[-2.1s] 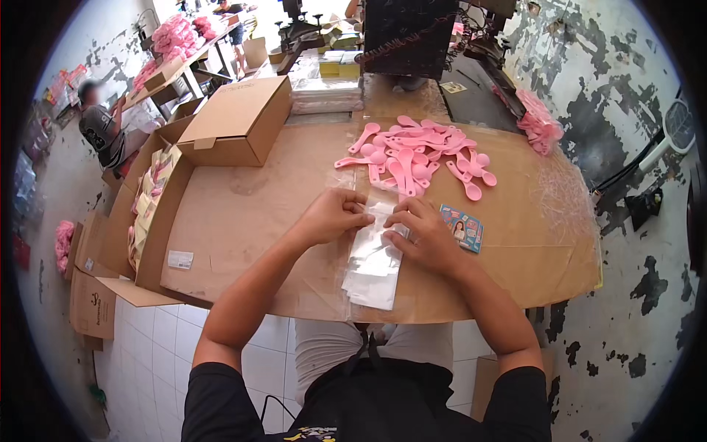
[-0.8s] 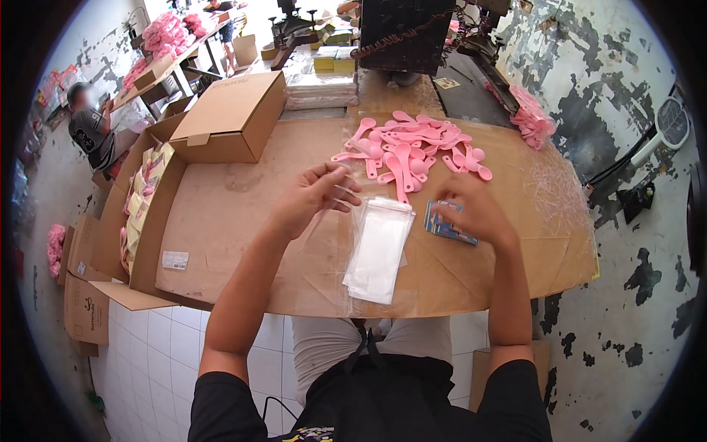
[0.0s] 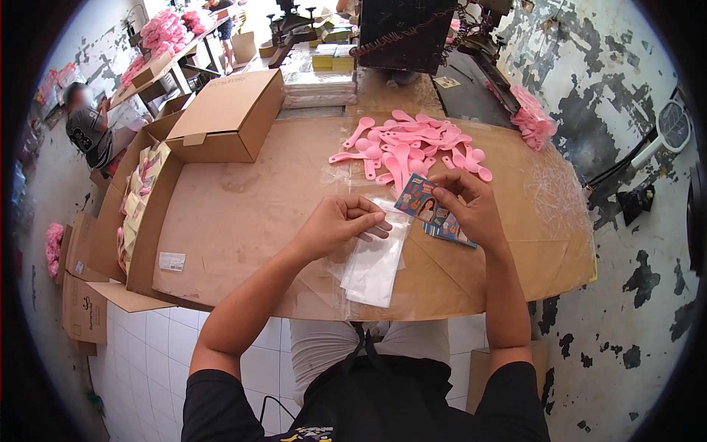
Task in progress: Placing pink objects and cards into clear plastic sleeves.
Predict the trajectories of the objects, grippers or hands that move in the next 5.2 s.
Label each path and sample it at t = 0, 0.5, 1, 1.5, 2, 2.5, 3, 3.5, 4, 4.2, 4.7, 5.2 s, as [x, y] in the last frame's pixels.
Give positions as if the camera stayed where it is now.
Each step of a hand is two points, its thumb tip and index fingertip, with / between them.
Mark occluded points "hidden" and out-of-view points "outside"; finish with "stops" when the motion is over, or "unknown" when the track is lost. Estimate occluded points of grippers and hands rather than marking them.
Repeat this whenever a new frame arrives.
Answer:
clear plastic sleeve: [362, 243] [371, 245] [367, 242] [367, 245] [370, 245] [375, 247] [375, 247] [377, 250] [377, 251] [375, 249] [375, 246] [375, 239]
blue picture card with yellow back: [423, 200] [401, 228] [369, 243] [369, 247] [372, 248] [375, 250] [375, 250] [379, 254] [376, 255] [372, 254] stops
pink plastic spoon: [452, 166] [452, 166] [452, 166] [455, 171] [444, 184] [429, 193] [424, 199] [411, 202] [411, 203] [401, 212] [374, 243] [367, 254]
left hand: [380, 216]/[382, 217] [387, 227]/[389, 227] [379, 214]/[381, 210] [379, 217]/[382, 214] [383, 220]/[387, 214] [389, 223]/[394, 214] [389, 226]/[397, 213] [391, 228]/[398, 218] [392, 229]/[399, 212] [390, 224]/[396, 211] [389, 219]/[400, 214] [380, 208]/[392, 191]
right hand: [434, 193]/[432, 184] [400, 221]/[396, 206] [391, 230]/[392, 215] [457, 185]/[464, 184] [445, 187]/[449, 176] [435, 176]/[434, 156] [433, 177]/[435, 150] [417, 187]/[422, 159] [429, 180]/[432, 161] [419, 192]/[423, 171] [411, 215]/[410, 198] [409, 214]/[406, 208]

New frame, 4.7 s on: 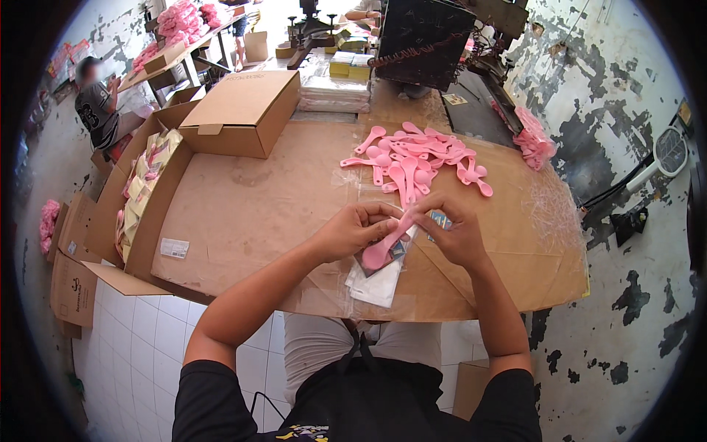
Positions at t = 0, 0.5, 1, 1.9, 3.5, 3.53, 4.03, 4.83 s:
clear plastic sleeve: [381, 248] [385, 239] [397, 239] [381, 237] [394, 237] [393, 237] [393, 238] [173, 153]
blue picture card with yellow back: [380, 253] [385, 244] [398, 247] [381, 243] [394, 239] [393, 238] [393, 238] [170, 153]
pink plastic spoon: [390, 240] [390, 244] hidden hidden hidden hidden hidden [188, 157]
left hand: [397, 223]/[406, 220] [390, 212]/[402, 197] [398, 225]/[407, 200] [386, 213]/[392, 190] [375, 211]/[386, 207] [374, 209]/[386, 206] [380, 214]/[387, 206] [165, 175]/[178, 163]
right hand: [418, 221]/[417, 205] [421, 217]/[419, 211] [422, 199]/[421, 184] [523, 185]/[520, 182] [417, 215]/[407, 208] [417, 215]/[407, 209] [409, 218]/[405, 205] [392, 248]/[389, 236]

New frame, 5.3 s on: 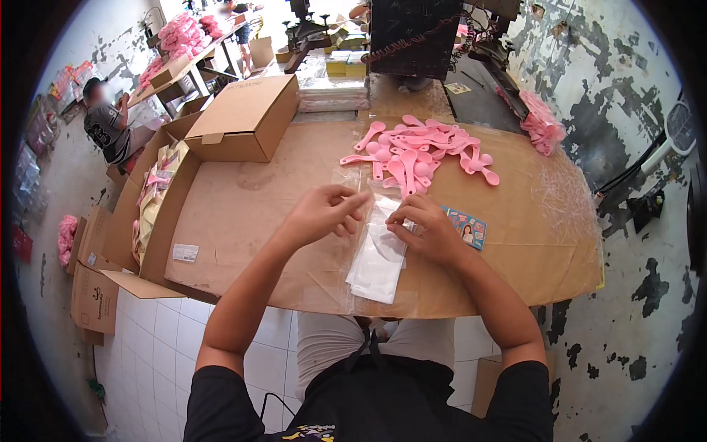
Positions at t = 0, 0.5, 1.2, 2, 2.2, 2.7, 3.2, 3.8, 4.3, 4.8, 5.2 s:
clear plastic sleeve: [376, 243] [345, 201] [364, 243] [375, 243] [380, 240] [384, 227] [379, 233] [380, 235] [383, 239] [388, 240] [389, 243]
blue picture card with yellow back: [466, 229] [466, 229] [464, 224] [417, 220] [398, 230] [393, 211] [381, 228] [381, 230] [384, 236] [387, 241] [386, 249]
pink plastic spoon: [485, 170] [485, 170] [485, 170] [485, 170] [485, 170] [485, 170] [483, 167] [489, 192] [437, 183] [407, 209] [390, 248]
left hand: [357, 195]/[356, 197] [336, 191]/[344, 191] [382, 211]/[386, 222] [392, 219]/[395, 222] [395, 221]/[398, 221] [393, 219]/[394, 208] [390, 214]/[395, 200] [387, 207]/[394, 199] [395, 221]/[399, 208] [395, 219]/[402, 212] [395, 222]/[408, 210]
right hand: [393, 233]/[394, 227] [398, 239]/[400, 234] [479, 220]/[483, 213] [430, 205]/[428, 197] [410, 210]/[409, 199] [407, 209]/[406, 194] [485, 172]/[486, 168] [497, 186]/[497, 174] [438, 181]/[449, 148] [423, 196]/[427, 169] [420, 217]/[416, 206]

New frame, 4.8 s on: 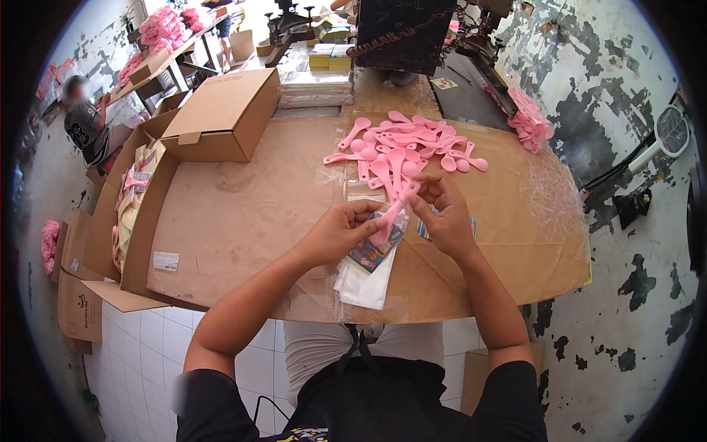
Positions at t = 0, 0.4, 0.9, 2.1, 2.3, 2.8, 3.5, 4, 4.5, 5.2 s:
clear plastic sleeve: [376, 243] [378, 248] [387, 233] [382, 232] [377, 234] [374, 232] [389, 228] [388, 227] [366, 225] hidden
blue picture card with yellow back: [376, 245] [379, 255] [402, 239] [382, 237] [377, 238] [374, 233] [389, 228] [388, 225] [366, 223] hidden
pink plastic spoon: [395, 211] [377, 257] [377, 239] [369, 267] [364, 273] [367, 264] [388, 259] [391, 257] [370, 260] hidden
left hand: [383, 222]/[389, 213] [384, 225]/[396, 212] [395, 238]/[403, 203] [377, 205]/[380, 178] [375, 202]/[375, 177] [371, 200]/[371, 178] [367, 206]/[377, 194] [368, 205]/[377, 196] [349, 221]/[350, 208] [181, 191]/[172, 186]
right hand: [412, 198]/[417, 170] [412, 222]/[408, 211] [417, 207]/[421, 197] [561, 197]/[562, 176] [556, 188]/[559, 157] [394, 216]/[393, 203] [409, 200]/[400, 197] [404, 208]/[398, 190] [401, 210]/[402, 175] [497, 210]/[492, 186]

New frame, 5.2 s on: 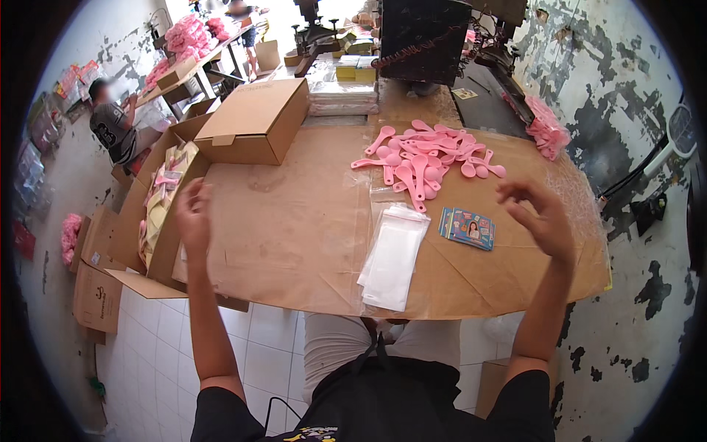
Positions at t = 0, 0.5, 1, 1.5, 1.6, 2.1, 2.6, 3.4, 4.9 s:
clear plastic sleeve: [394, 256] [386, 254] [380, 240] [371, 242] [382, 245] [389, 228] [387, 229] [390, 240] [394, 243]
blue picture card with yellow back: [473, 230] [473, 230] [468, 220] [416, 202] [408, 211] [398, 208] [393, 221] [395, 231] [383, 252]
pink plastic spoon: [488, 167] [488, 167] [488, 167] [488, 167] [488, 167] [488, 167] [484, 164] [442, 188] [396, 247]
left hand: [209, 188]/[200, 184] [379, 211]/[364, 203] [385, 200]/[378, 171] [396, 215]/[392, 178] [398, 222]/[396, 185] [395, 214]/[390, 184] [393, 215]/[391, 187] [402, 226]/[405, 203] [403, 225]/[416, 209]
right hand: [511, 210]/[506, 187] [560, 218]/[559, 215] [482, 213]/[482, 204] [437, 194]/[429, 184] [424, 202]/[415, 188] [410, 210]/[409, 198] [478, 174]/[478, 163] [449, 176]/[457, 154] [422, 215]/[420, 209]

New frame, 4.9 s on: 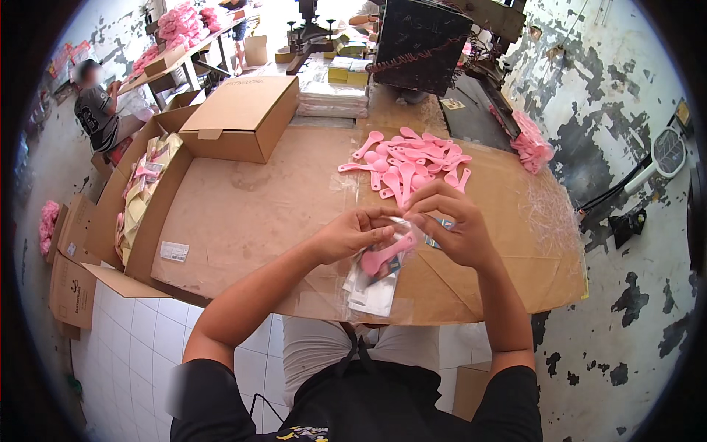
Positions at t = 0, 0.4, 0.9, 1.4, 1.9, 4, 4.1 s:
clear plastic sleeve: [387, 250] [397, 231] [384, 248] [382, 242] [380, 232] [389, 235] [389, 234]
blue picture card with yellow back: [388, 259] [415, 238] [383, 259] [381, 253] [380, 240] [389, 239] [388, 238]
pink plastic spoon: [388, 253] [404, 225] [393, 221] [382, 217] [373, 214] [398, 212] [397, 211]
left hand: [393, 232]/[405, 217] [392, 242]/[409, 202] [392, 225]/[398, 197] [391, 223]/[398, 195] [381, 201]/[386, 186] [375, 215]/[382, 203] [375, 214]/[381, 201]
right hand: [415, 223]/[413, 217] [435, 201]/[440, 197] [411, 200]/[410, 191] [459, 176]/[462, 178] [551, 204]/[553, 190] [409, 215]/[410, 195] [407, 220]/[407, 196]

